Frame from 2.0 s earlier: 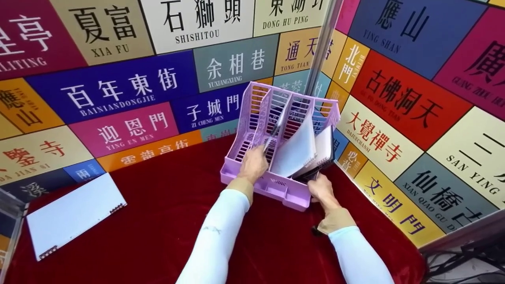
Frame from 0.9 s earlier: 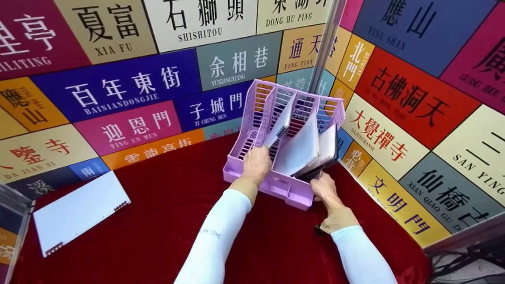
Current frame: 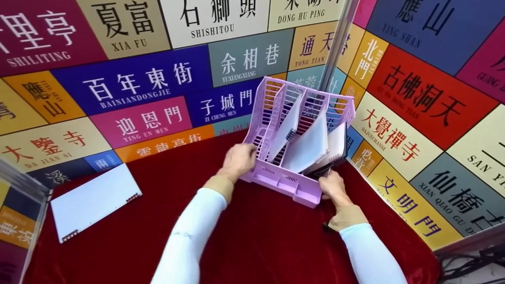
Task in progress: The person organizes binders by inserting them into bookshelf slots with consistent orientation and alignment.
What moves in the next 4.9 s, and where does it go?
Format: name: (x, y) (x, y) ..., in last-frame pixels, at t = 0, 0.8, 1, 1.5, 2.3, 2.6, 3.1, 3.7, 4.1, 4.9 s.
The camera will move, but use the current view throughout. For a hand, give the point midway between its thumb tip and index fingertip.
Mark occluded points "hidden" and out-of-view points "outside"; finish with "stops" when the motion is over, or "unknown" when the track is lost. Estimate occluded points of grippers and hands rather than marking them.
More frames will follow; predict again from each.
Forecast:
left hand: (261, 148) (195, 154) (181, 157) (135, 176) (104, 217) (99, 218) (92, 222) (97, 226) (96, 227) (103, 217)

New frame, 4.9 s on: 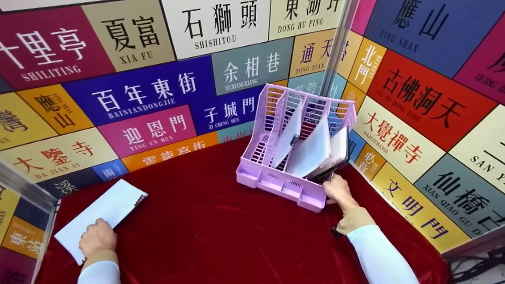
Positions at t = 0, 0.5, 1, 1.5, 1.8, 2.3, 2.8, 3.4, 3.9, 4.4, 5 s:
pale blue binder with black rings: (101, 218) (103, 207) (145, 174) (174, 151) (189, 136) (223, 118) (263, 114) (281, 114) (285, 118) (289, 119) (290, 120)
left hand: (110, 225) (108, 214) (139, 187) (172, 169) (194, 159) (231, 139) (266, 134) (280, 130) (283, 131) (285, 132) (287, 134)

